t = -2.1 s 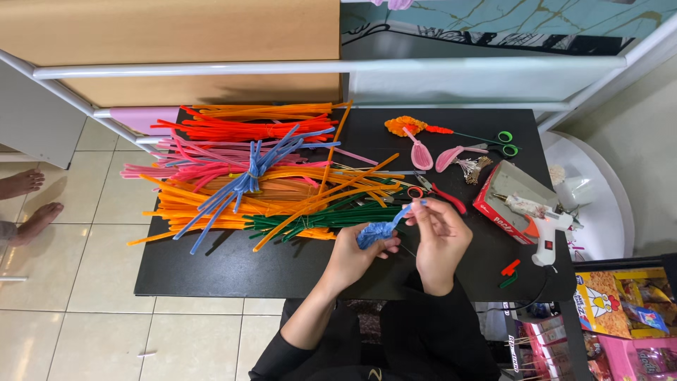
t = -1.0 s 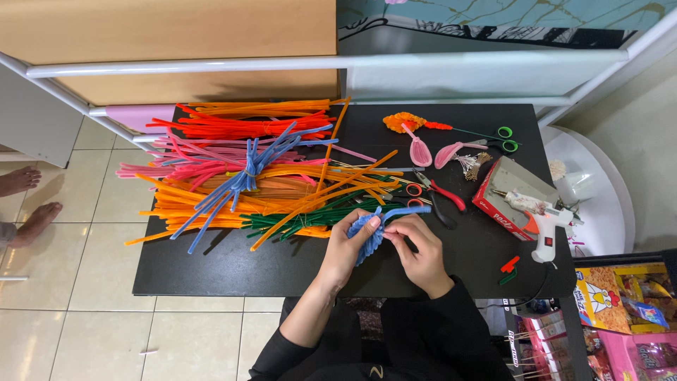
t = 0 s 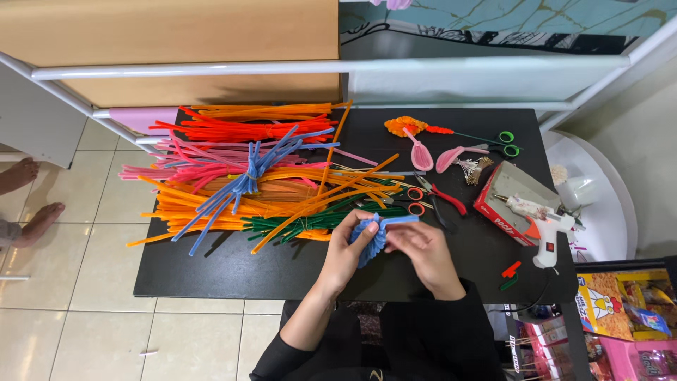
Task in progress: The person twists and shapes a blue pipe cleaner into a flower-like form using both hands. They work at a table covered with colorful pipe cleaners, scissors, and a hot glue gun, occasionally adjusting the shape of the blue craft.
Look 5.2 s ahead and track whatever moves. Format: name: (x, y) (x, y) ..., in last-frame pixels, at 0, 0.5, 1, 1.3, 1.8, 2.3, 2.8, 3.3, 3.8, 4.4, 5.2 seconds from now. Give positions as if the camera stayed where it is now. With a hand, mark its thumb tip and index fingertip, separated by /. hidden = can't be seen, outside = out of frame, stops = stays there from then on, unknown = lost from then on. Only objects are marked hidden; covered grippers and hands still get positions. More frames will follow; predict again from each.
blue pipe cleaner petal: (370, 237) (371, 235) (372, 222) (369, 229) (367, 232) (369, 230) (364, 219) (359, 225) (368, 234) (374, 246) (369, 225)
left hand: (374, 225)/(378, 222) (385, 229)/(384, 226) (377, 223)/(378, 213) (369, 215)/(370, 202) (368, 215)/(371, 205) (372, 216)/(369, 204) (368, 214)/(368, 197) (379, 233)/(375, 211) (385, 247)/(386, 229) (393, 238)/(391, 228) (376, 212)/(383, 218)
right hand: (390, 238)/(386, 227) (387, 238)/(384, 229) (384, 216)/(382, 219) (384, 212)/(381, 209) (384, 219)/(383, 213) (394, 225)/(387, 210) (394, 211)/(392, 209) (408, 225)/(403, 221) (409, 216)/(404, 216) (413, 204)/(408, 204) (387, 228)/(384, 223)

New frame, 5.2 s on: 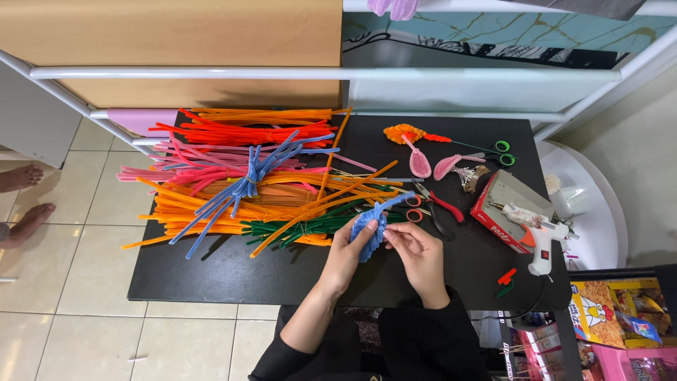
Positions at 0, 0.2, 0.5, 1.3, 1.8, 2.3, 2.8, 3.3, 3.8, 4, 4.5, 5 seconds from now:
blue pipe cleaner petal: (370, 231) (371, 233) (372, 239) (372, 241) (371, 234) (374, 245) (372, 246) (374, 237) (374, 251) (372, 251) (370, 255) (371, 249)
left hand: (378, 218)/(384, 223) (377, 220)/(383, 228) (388, 222)/(392, 229) (383, 230)/(388, 235) (379, 227)/(379, 225) (384, 233)/(384, 231) (384, 236)/(382, 232) (378, 231)/(375, 224) (385, 238)/(390, 237) (384, 239)/(388, 237) (383, 243)/(383, 241) (381, 238)/(379, 236)
right hand: (387, 234)/(384, 229) (392, 235)/(386, 230) (391, 240)/(390, 236) (389, 240)/(384, 243) (387, 236)/(387, 230) (393, 235)/(391, 242) (390, 241)/(388, 243) (392, 236)/(392, 235) (392, 246)/(391, 244) (389, 244)/(388, 244) stops

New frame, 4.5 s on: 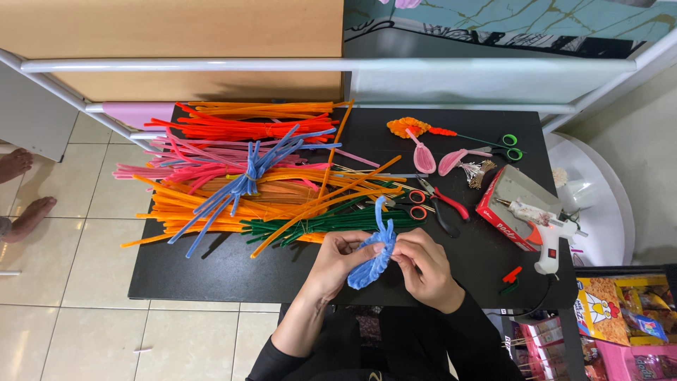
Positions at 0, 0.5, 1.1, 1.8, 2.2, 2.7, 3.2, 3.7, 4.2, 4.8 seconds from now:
blue pipe cleaner petal: (373, 258) (374, 251) (374, 244) (372, 227) (367, 225) (367, 225) (363, 228) (363, 228) (368, 230) (361, 232)
left hand: (387, 245)/(387, 243) (384, 240)/(382, 238) (380, 238)/(376, 228) (382, 234)/(374, 218) (379, 232)/(370, 215) (379, 229)/(371, 216) (377, 233)/(368, 217) (373, 230)/(367, 205) (380, 230)/(377, 224) (379, 228)/(370, 226)
right hand: (394, 248)/(390, 253) (394, 246)/(393, 251) (396, 234)/(388, 238) (388, 230)/(389, 232) (386, 229)/(386, 229) (387, 225)/(387, 226) (384, 235)/(381, 236) (384, 237)/(380, 229) (392, 232)/(389, 231) (384, 239)/(381, 230)

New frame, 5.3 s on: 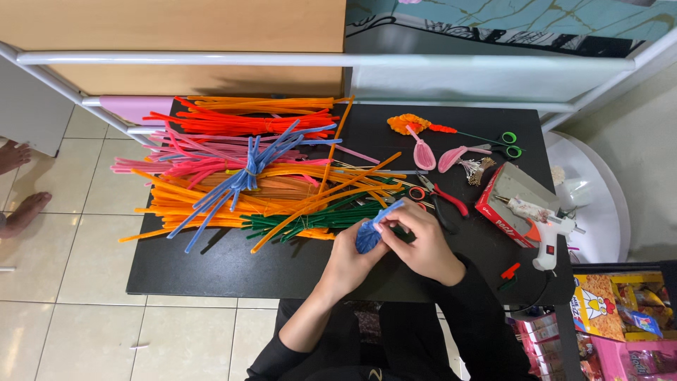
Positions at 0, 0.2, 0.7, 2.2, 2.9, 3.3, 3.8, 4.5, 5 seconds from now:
blue pipe cleaner petal: (368, 234) (372, 233) (370, 247) (396, 222) (396, 225) (396, 228) (393, 239) (397, 228) (396, 223)
left hand: (393, 242)/(384, 241) (388, 242)/(383, 241) (380, 226)/(388, 232) (380, 241)/(378, 227) (379, 241)/(382, 238) (385, 252)/(381, 248) (376, 255)/(374, 256) (375, 242)/(375, 237) (370, 223)/(375, 217)
right hand: (381, 228)/(380, 226) (382, 219)/(387, 220) (382, 219)/(382, 221) (389, 230)/(391, 221) (385, 231)/(387, 219) (385, 234)/(386, 225) (382, 247)/(383, 237) (384, 232)/(388, 225) (385, 226)/(392, 218)

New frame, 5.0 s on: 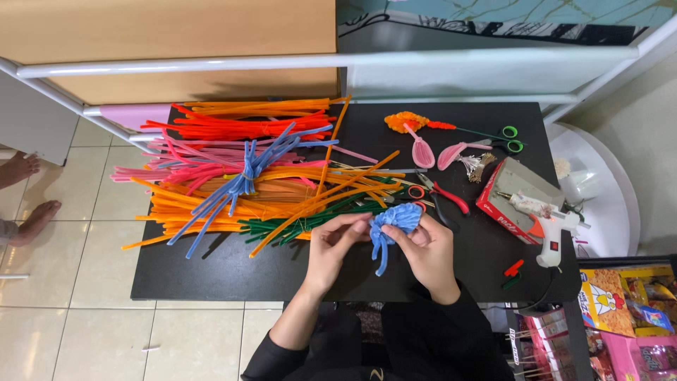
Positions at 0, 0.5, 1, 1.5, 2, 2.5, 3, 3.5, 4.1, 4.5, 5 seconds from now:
blue pipe cleaner petal: (394, 223) (396, 222) (383, 206) (396, 211) (394, 226) (394, 228) (386, 232) (375, 236) (367, 236) (366, 234) (364, 222)
left hand: (367, 224)/(372, 217) (383, 230)/(378, 217) (369, 217)/(366, 209) (377, 225)/(379, 207) (379, 232)/(380, 217) (382, 228)/(384, 215) (376, 225)/(381, 222) (378, 221)/(378, 218) (372, 219)/(370, 220) (383, 227)/(374, 216) (380, 224)/(374, 204)
right hand: (382, 226)/(389, 219) (384, 221)/(387, 218) (384, 242)/(383, 223) (380, 223)/(384, 224) (382, 219)/(385, 221) (397, 212)/(401, 218) (391, 213)/(396, 219) (393, 216)/(397, 222) (396, 216)/(401, 225) (397, 218)/(403, 226) (405, 220)/(410, 227)

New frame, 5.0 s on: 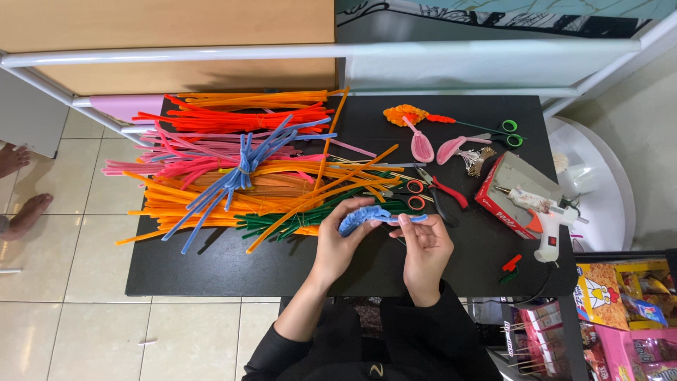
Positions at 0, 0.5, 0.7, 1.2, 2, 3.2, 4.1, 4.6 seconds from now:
blue pipe cleaner petal: (363, 219) (357, 220) (358, 220) (369, 220) (378, 231) (372, 224) (377, 225) (380, 227)
left hand: (378, 221)/(373, 201) (364, 205)/(376, 209) (366, 203)/(379, 209) (366, 206)/(374, 209) (384, 218)/(383, 221) (370, 211)/(368, 215) (388, 227)/(384, 217) (382, 220)/(384, 214)
right hand: (404, 217)/(409, 224) (386, 222)/(398, 227) (385, 228)/(397, 234) (413, 218)/(412, 221) (394, 230)/(398, 222) (424, 229)/(423, 228) (401, 227)/(401, 214) (408, 234)/(411, 222)

